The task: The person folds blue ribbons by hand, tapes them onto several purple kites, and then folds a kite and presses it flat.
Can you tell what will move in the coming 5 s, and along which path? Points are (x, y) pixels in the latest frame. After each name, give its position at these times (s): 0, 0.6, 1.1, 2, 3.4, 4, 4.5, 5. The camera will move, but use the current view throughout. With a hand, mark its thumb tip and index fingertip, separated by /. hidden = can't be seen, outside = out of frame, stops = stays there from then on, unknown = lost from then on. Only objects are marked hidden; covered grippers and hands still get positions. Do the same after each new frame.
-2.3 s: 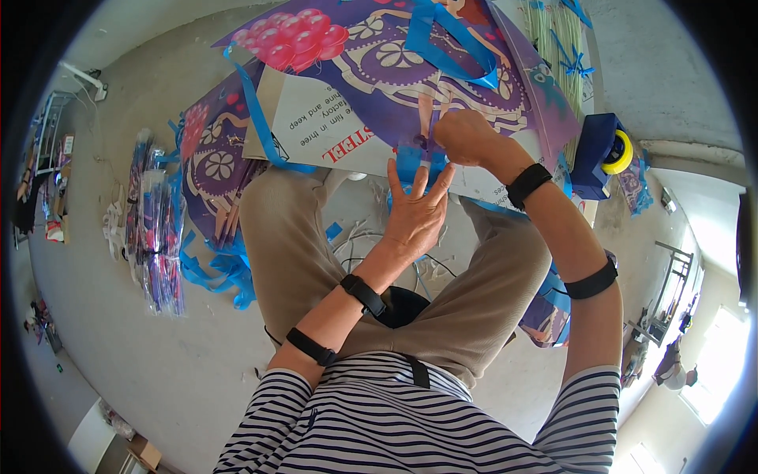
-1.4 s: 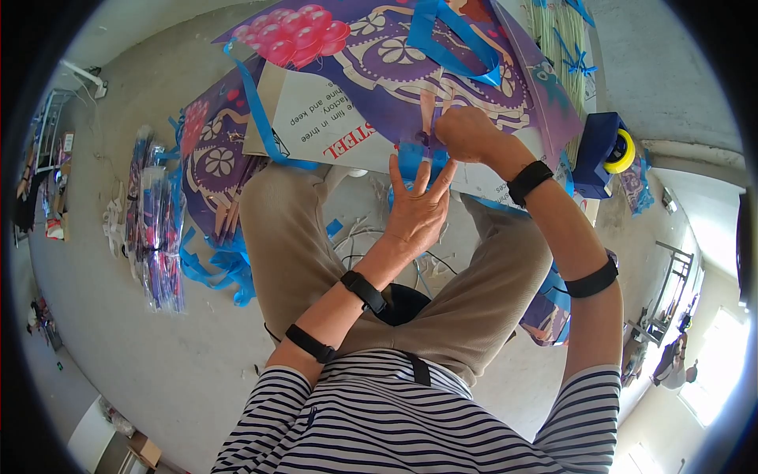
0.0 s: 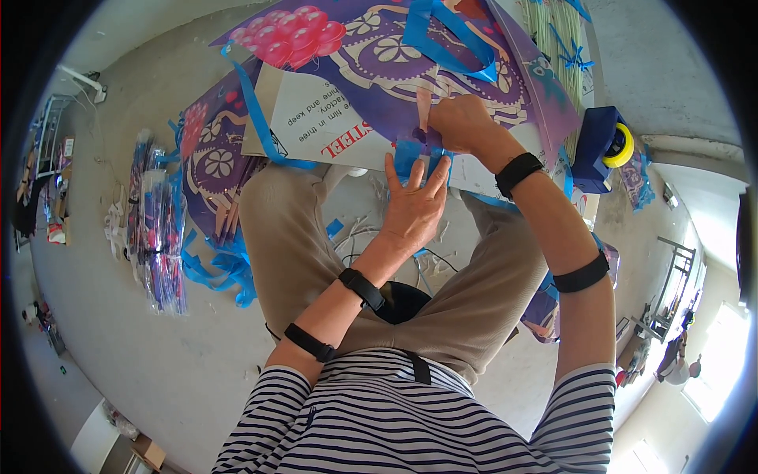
loose blue ribbon: (445, 40) (445, 40) (445, 40) (445, 40) (444, 26) (472, 51) (451, 177) (453, 275)
left hand: (432, 204)/(442, 173) (430, 201)/(441, 173) (428, 201)/(440, 170) (428, 197)/(442, 166) (382, 230)/(376, 197) (385, 241)/(382, 211) (388, 175)/(408, 187) (419, 291)/(420, 288)
right hand: (451, 131)/(436, 126) (449, 143)/(463, 138) (452, 132)/(466, 134) (447, 129)/(463, 134) (475, 103)/(471, 77) (486, 119)/(483, 115) (402, 261)/(397, 258) (445, 260)/(443, 233)

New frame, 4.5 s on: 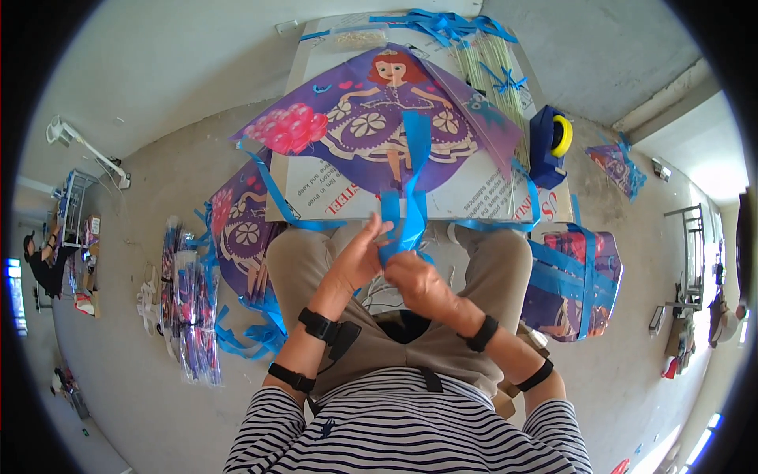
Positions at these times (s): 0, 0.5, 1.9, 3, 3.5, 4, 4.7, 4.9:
purple princess kite with blue tails: (391, 121) (391, 121) (391, 121) (396, 121) (396, 131) (406, 145) (376, 136) (345, 153)
loose blue ribbon: (413, 201) (432, 272) (591, 276) (594, 260) hidden hidden hidden hidden
left hand: (374, 217)/(397, 228) (417, 303)/(419, 302) (423, 284)/(421, 284) (397, 252)/(397, 248) (398, 261)/(402, 253) (375, 227)/(366, 212) (321, 112)/(340, 106) (275, 123)/(297, 110)
right hand: (399, 282)/(394, 278) (432, 271)/(429, 254) (603, 254)/(601, 253) (482, 172)/(491, 157) (475, 134)/(489, 108) (479, 103)/(478, 98) (368, 192)/(340, 182) (332, 279)/(297, 251)

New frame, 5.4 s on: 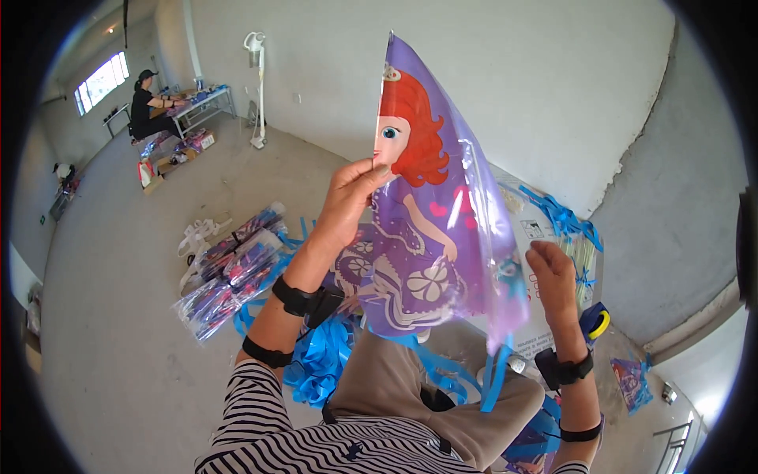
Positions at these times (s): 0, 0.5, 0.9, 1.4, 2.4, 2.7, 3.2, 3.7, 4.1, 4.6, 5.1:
purple princess kite with blue tails: (429, 219) (364, 232) (336, 271) (395, 281) (376, 295) (409, 301) (415, 303) (419, 302) (422, 298) (426, 304) (430, 308)
left hand: (382, 167)/(391, 169) (321, 156)/(327, 155) (319, 194)/(321, 190) (224, 270)/(234, 266) (265, 287)/(272, 274) (280, 299)/(291, 291) (300, 290)/(325, 289) (303, 302)/(310, 302) (363, 304)/(355, 279) (360, 311)/(356, 300) (368, 304)/(364, 302)
right hand: (529, 253)/(534, 245) (427, 192)/(446, 164) (387, 160)/(364, 138) (479, 203)/(474, 201) (509, 212)/(503, 210) (550, 229)/(543, 226) (554, 231)/(549, 229) (557, 235)/(552, 233) (538, 235)/(535, 234) (541, 247)/(536, 243) (536, 252)/(533, 248)

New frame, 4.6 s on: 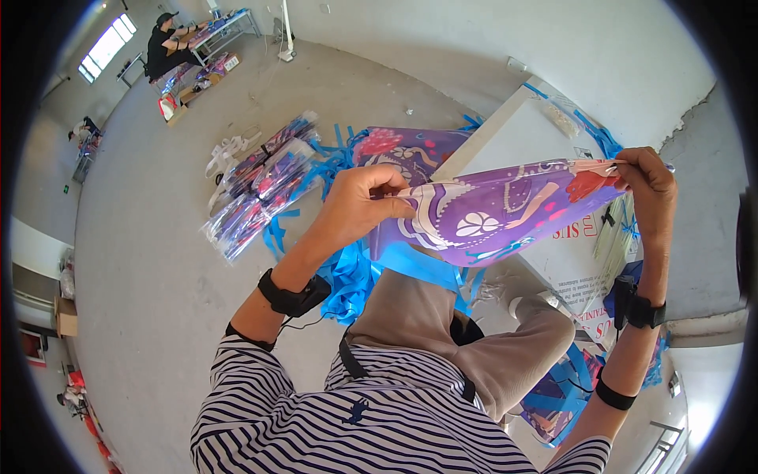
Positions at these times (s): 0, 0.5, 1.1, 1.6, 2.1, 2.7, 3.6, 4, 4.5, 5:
purple princess kite with blue tails: (486, 211) (495, 215) (420, 196) (111, 260) (55, 268) (178, 127) (413, 150) (419, 150) (416, 175) (416, 175)
left hand: (409, 209)/(405, 194) (421, 200)/(416, 197) (374, 141)/(384, 139) (80, 287)/(82, 298) (59, 253)/(57, 263) (183, 141)/(178, 147) (426, 166)/(431, 160) (418, 183)/(424, 175) (413, 155)/(416, 153) (549, 385)/(554, 384)
right hand: (624, 167)/(620, 161) (620, 170)/(617, 165) (574, 190)/(575, 153) (524, 266)/(523, 264) (421, 320)/(404, 287) (340, 298)/(328, 279) (492, 307)/(493, 297) (519, 310)/(520, 305) (565, 417)/(566, 426) (541, 437)/(533, 441)

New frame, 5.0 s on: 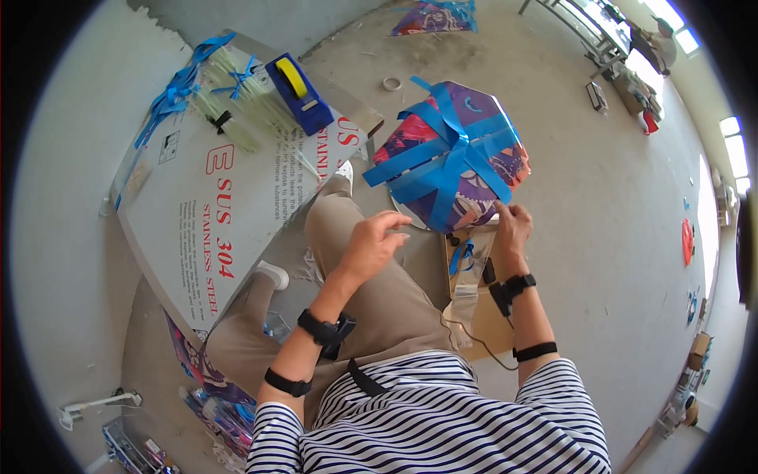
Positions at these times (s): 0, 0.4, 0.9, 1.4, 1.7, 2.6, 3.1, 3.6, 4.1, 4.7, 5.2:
purple princess kite without tails: (464, 172) (466, 167) (464, 170) (463, 171) (464, 171) (464, 168) (461, 172) (459, 174) (457, 168) (446, 177) (431, 172)
left hand: (404, 236)/(408, 223) (462, 235)/(469, 224) (461, 239)/(463, 230) (455, 225)/(454, 221) (456, 228)/(448, 224) (459, 220)/(457, 216) (456, 226)/(445, 219) (447, 197)/(441, 201) (451, 206)/(442, 206) (414, 223)/(406, 224) (378, 201)/(370, 202)
right hand: (499, 204)/(503, 212) (463, 223)/(461, 227) (466, 228)/(470, 231) (470, 223)/(476, 225) (474, 222)/(478, 221) (464, 172)/(459, 150) (477, 188)/(460, 153) (479, 201)/(462, 156) (484, 192)/(464, 157) (481, 200)/(469, 147) (481, 197)/(468, 145)

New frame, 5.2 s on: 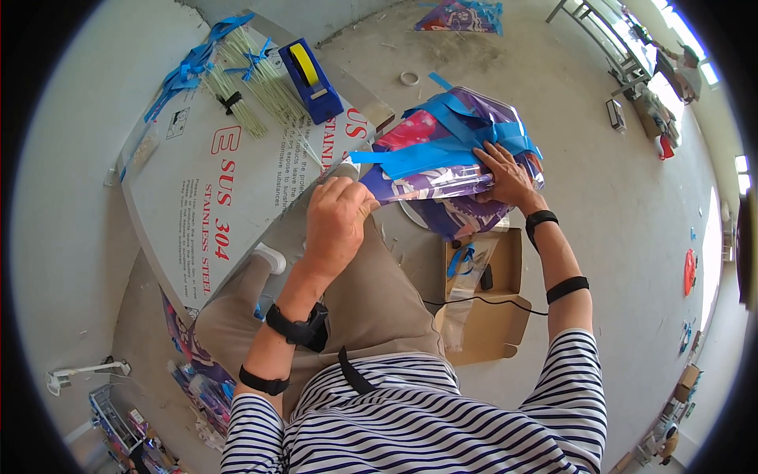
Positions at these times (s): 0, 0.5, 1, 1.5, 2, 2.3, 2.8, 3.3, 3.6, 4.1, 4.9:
purple princess kite without tails: (432, 175) (332, 170) (160, 229) (196, 245) (194, 235) (211, 232) (226, 216) (217, 233) (190, 253) (204, 256) (187, 260)
left hand: (374, 201)/(366, 201) (155, 206)/(158, 207) (81, 326)/(82, 320) (93, 324)/(96, 321) (126, 302)/(132, 303) (163, 296)/(168, 301) (193, 290)/(179, 285) outside (233, 305)/(206, 275) (153, 295)/(155, 291) (156, 323)/(144, 321)
right hand: (484, 204)/(476, 149) (488, 205)/(480, 151) (491, 201)/(480, 157) (490, 194)/(482, 169) (346, 187)/(351, 172) (279, 212)/(294, 200) (305, 197)/(321, 186) (277, 224)/(285, 225) (255, 241)/(269, 243) (281, 179)/(292, 176) (211, 104)/(219, 91)

